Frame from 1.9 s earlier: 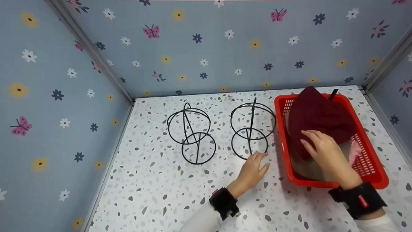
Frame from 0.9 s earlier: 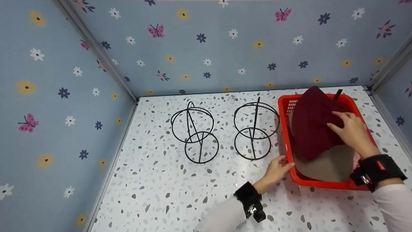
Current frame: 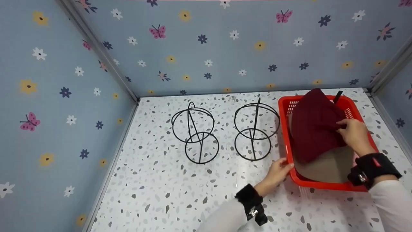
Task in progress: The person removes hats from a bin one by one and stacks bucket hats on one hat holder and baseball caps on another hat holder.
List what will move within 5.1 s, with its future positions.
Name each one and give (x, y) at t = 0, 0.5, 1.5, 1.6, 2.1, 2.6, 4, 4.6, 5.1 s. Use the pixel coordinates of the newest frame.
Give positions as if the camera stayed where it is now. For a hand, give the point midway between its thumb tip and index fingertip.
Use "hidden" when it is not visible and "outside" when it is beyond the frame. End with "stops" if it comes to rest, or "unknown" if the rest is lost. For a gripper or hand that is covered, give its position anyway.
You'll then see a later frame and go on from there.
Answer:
maroon bucket hat: (319, 124) (319, 125) (328, 123) (328, 123) (326, 131) (318, 149) (282, 133) (276, 131) (268, 134)
left hand: (287, 159) (287, 160) (279, 154) (279, 153) (286, 143) (290, 144) (271, 147) (268, 149) (267, 150)
right hand: (333, 122) (340, 118) (354, 111) (355, 112) (359, 123) (349, 144) (312, 151) (278, 156) (270, 159)

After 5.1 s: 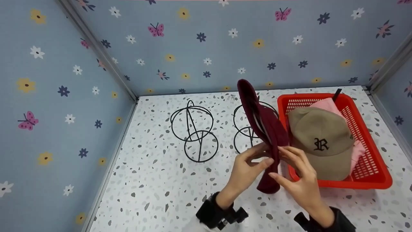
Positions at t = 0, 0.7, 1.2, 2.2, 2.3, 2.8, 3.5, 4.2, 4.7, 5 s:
maroon bucket hat: (267, 132) (269, 135) (264, 133) (235, 128) (231, 125) (217, 109) (203, 95) (195, 96) (188, 102) (186, 107)
left hand: (266, 148) (250, 145) (235, 144) (192, 136) (188, 134) (174, 120) (161, 103) (150, 98) (147, 102) (146, 107)
right hand: (269, 157) (277, 151) (284, 148) (272, 126) (269, 123) (259, 104) (250, 82) (232, 83) (223, 90) (218, 96)

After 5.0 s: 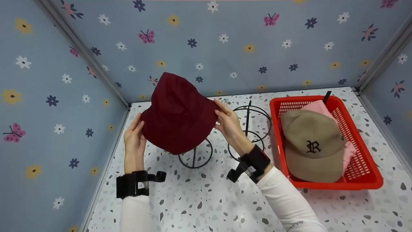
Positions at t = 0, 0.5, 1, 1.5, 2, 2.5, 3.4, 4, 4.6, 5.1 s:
maroon bucket hat: (178, 114) (178, 122) (178, 128) (182, 132) (185, 135) (188, 138) stops
left hand: (138, 115) (140, 121) (142, 126) (149, 131) (153, 136) (160, 137) (154, 137) (200, 144) (242, 155) (259, 154)
right hand: (210, 102) (208, 111) (206, 118) (209, 125) (211, 129) (211, 133) (214, 142) (251, 137) (292, 123) (307, 113)

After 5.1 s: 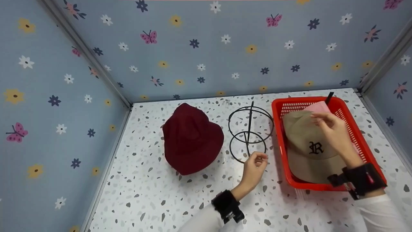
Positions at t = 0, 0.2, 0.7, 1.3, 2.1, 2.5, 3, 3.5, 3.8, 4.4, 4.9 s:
khaki baseball cap with black R: (314, 146) (314, 146) (314, 146) (314, 146) (315, 146) (316, 144) (317, 139) (318, 134) (315, 134) (307, 134) (302, 133)
left hand: (262, 155) (267, 156) (275, 158) (282, 160) (283, 161) (282, 160) (280, 161) (275, 158) (276, 154) (274, 154) (265, 152)
right hand: (310, 114) (311, 112) (312, 109) (309, 111) (307, 121) (313, 119) (319, 114) (323, 110) (326, 109) (324, 110) (324, 105)

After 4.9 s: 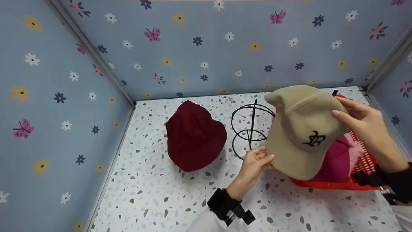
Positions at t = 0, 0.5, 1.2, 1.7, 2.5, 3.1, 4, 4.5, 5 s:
khaki baseball cap with black R: (305, 131) (297, 120) (277, 107) (268, 107) (261, 96) (256, 102) (255, 117) (256, 122) (256, 127)
left hand: (268, 150) (260, 141) (245, 133) (241, 134) (230, 111) (223, 95) (225, 111) (226, 119) (226, 125)
right hand: (329, 103) (336, 104) (305, 123) (287, 132) (280, 119) (277, 122) (275, 135) (277, 139) (275, 141)

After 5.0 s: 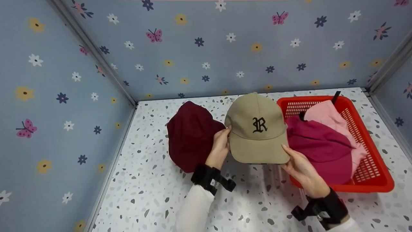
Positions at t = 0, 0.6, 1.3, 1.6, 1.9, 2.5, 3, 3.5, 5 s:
khaki baseball cap with black R: (257, 128) (257, 134) (256, 137) (257, 136) (258, 137) (258, 139) (258, 140) (258, 139) (256, 135)
left hand: (227, 126) (227, 130) (227, 132) (229, 131) (229, 132) (229, 133) (230, 134) (227, 132) (225, 138)
right hand: (276, 143) (275, 149) (272, 151) (275, 139) (278, 135) (277, 133) (275, 133) (276, 131) (285, 128)

